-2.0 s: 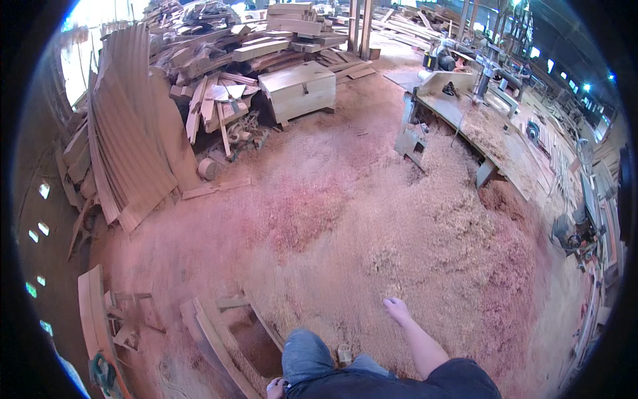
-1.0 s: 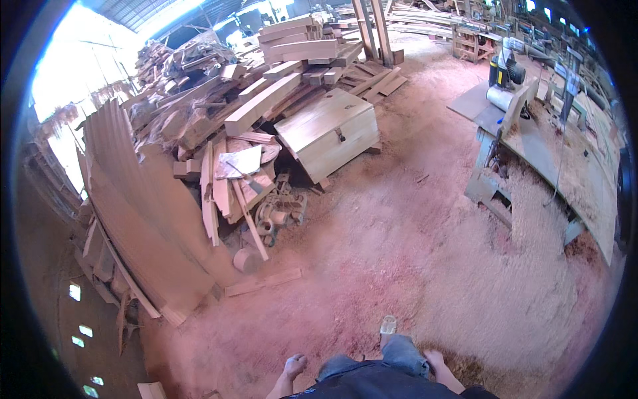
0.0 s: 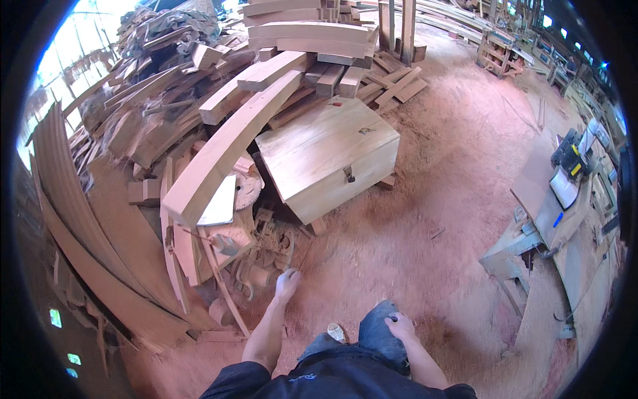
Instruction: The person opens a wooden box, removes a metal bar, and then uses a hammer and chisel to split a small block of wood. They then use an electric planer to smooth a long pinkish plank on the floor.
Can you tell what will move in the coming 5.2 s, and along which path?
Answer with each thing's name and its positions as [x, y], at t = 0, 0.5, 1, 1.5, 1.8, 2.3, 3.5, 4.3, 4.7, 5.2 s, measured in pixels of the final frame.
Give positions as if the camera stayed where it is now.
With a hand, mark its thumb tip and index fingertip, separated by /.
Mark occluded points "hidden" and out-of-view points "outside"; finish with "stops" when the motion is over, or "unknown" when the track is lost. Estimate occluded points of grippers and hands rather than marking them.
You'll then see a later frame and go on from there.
bunch of keys: [366, 130] [366, 130] [366, 130] [361, 112] [349, 123] [357, 230] [360, 237] [359, 216] stops
left hand: [298, 274]/[299, 275] [363, 179]/[361, 180] [359, 147]/[359, 141] [358, 144]/[357, 144] [354, 150]/[352, 150] [345, 202]/[351, 204] [353, 209]/[356, 213] [356, 193]/[357, 198] [350, 188]/[349, 182] [353, 189]/[350, 188]
right hand: [386, 320]/[392, 315] [390, 265]/[403, 249] [394, 268]/[407, 254] [395, 268]/[408, 252] [397, 263]/[405, 248] [354, 204]/[353, 208] [354, 187]/[353, 194] [351, 185]/[350, 193] stops

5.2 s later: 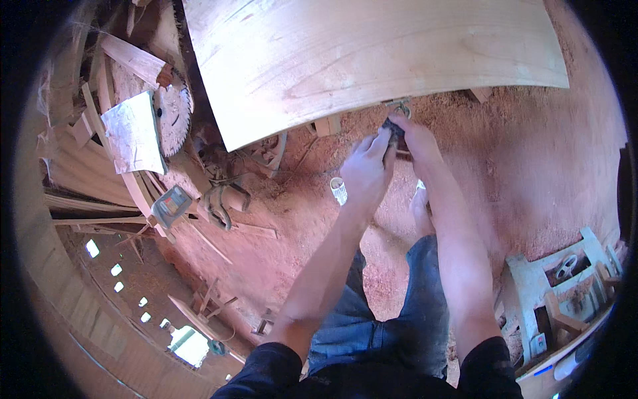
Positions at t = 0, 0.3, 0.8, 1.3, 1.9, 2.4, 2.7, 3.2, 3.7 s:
dark metal padlock: [394, 127] [398, 129] [405, 128] [400, 136] [404, 124] [436, 170] [419, 110] [419, 131] [434, 184]
wooden box with hinged lid: [369, 50] [369, 50] [369, 50] [369, 50] [369, 50] [369, 50] [369, 50] [367, 51] outside
left hand: [393, 148]/[388, 136] [396, 145]/[402, 153] [397, 172]/[393, 159] [383, 154]/[376, 142] [392, 120]/[379, 110] [401, 121]/[389, 105] [388, 125]/[382, 103] [398, 130]/[398, 122] [396, 130]/[403, 128]
right hand: [391, 116]/[387, 127] [393, 122]/[386, 134] [385, 129]/[401, 128] [394, 130]/[392, 127] [393, 136]/[405, 127] [416, 163]/[415, 163] [404, 107]/[402, 103] [402, 133]/[400, 132] [414, 164]/[418, 160]

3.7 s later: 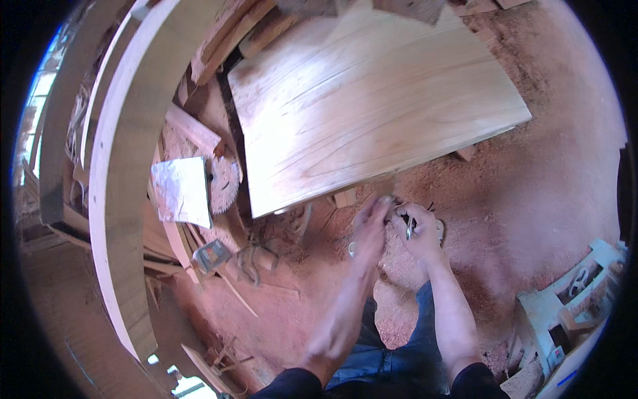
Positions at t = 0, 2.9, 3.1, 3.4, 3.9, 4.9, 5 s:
dark metal padlock: [409, 224] hidden [495, 44] [479, 38] [475, 153] [405, 196] [387, 143]
wooden box with hinged lid: [364, 115] hidden [346, 98] [350, 91] [369, 105] [361, 107] [361, 107]
long metal chisel: hidden hidden [257, 177] [282, 199] [317, 294] [330, 283] [331, 280]
left hand: [386, 195]/[392, 193] [254, 170]/[246, 154] [245, 201]/[235, 186] [259, 236]/[251, 224] [302, 306]/[303, 302] [306, 305]/[310, 302] [307, 305]/[310, 303]

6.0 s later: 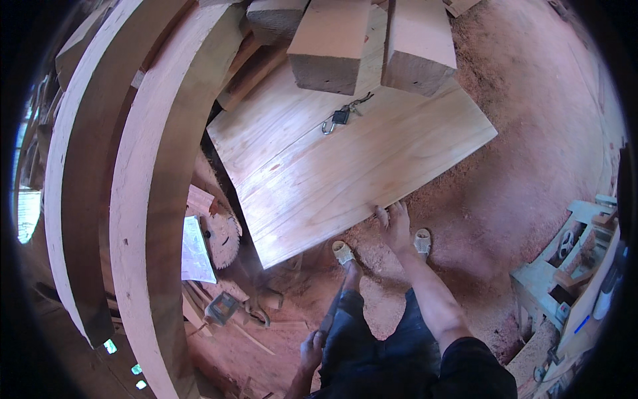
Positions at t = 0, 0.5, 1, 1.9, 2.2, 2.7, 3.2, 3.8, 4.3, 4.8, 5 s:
long metal chisel: [330, 314] [334, 320] [378, 301] [320, 367] [347, 388] outside hidden hidden hidden outside hidden
left hand: [320, 334]/[322, 332] [325, 331]/[327, 329] [368, 306]/[366, 301] [402, 353]/[403, 346] [396, 354]/[396, 348] outside outside outside outside outside outside
right hand: [374, 209]/[381, 196] [376, 203]/[390, 209] [381, 312]/[386, 294] [322, 366]/[315, 362] [346, 388]/[339, 384] outside/[333, 395] outside outside outside outside unknown

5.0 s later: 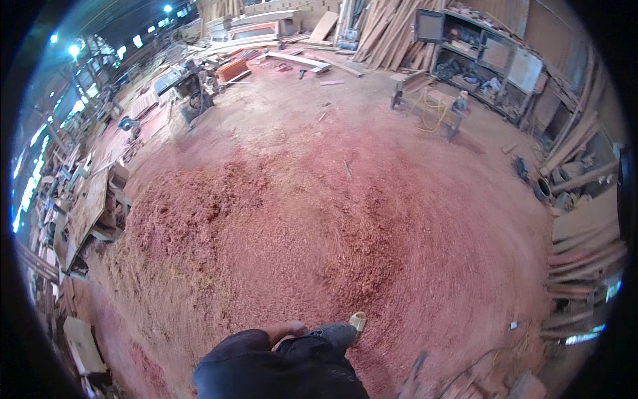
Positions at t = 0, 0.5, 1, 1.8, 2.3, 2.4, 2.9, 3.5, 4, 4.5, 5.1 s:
long metal chisel: hidden hidden hidden hidden [383, 90] [378, 85] [350, 67] [330, 52] [320, 46] [334, 48] [326, 54]
left hand: [305, 335]/[305, 334] [361, 255]/[355, 259] [385, 246]/[380, 252] [363, 159]/[361, 166] [347, 115]/[345, 120] [337, 99]/[336, 105] [328, 65]/[325, 69] [305, 50]/[302, 53] [298, 47]/[296, 50] [294, 69]/[293, 72] [300, 81]/[298, 83]

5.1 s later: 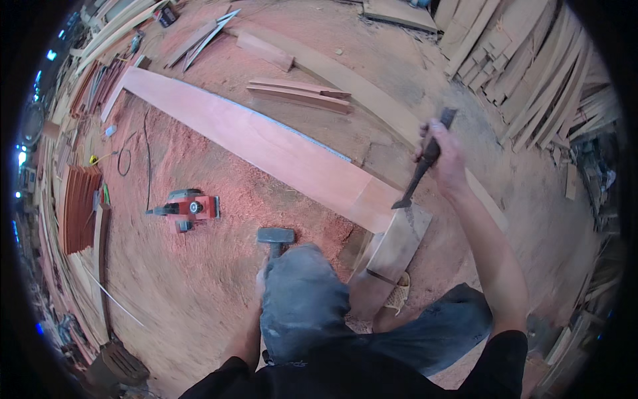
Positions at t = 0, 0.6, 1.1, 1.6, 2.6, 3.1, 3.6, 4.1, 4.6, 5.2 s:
long metal chisel: [425, 162] [352, 165] [352, 174] [335, 165] [326, 164] [347, 184] [445, 129] [437, 150] [421, 144] [407, 156]
short sledge hammer: [275, 244] [275, 245] [246, 222] [275, 153] [266, 149] [262, 169] [265, 237] [266, 200] [318, 118] [395, 102]
left hand: [282, 268]/[275, 259] [282, 264]/[270, 254] [261, 241]/[250, 226] [272, 184]/[260, 160] [257, 179]/[251, 157] [265, 196]/[254, 180] [260, 260]/[249, 251] [264, 230]/[258, 221] [303, 144]/[301, 133] [397, 104]/[395, 101]
right hand: [436, 122]/[424, 130] [318, 155]/[333, 153] [323, 172]/[326, 160] [320, 172]/[322, 153] [314, 175]/[314, 153] [313, 166]/[318, 159] [480, 96]/[461, 102] [458, 112]/[437, 124] [426, 106]/[415, 120] [403, 124]/[404, 124]

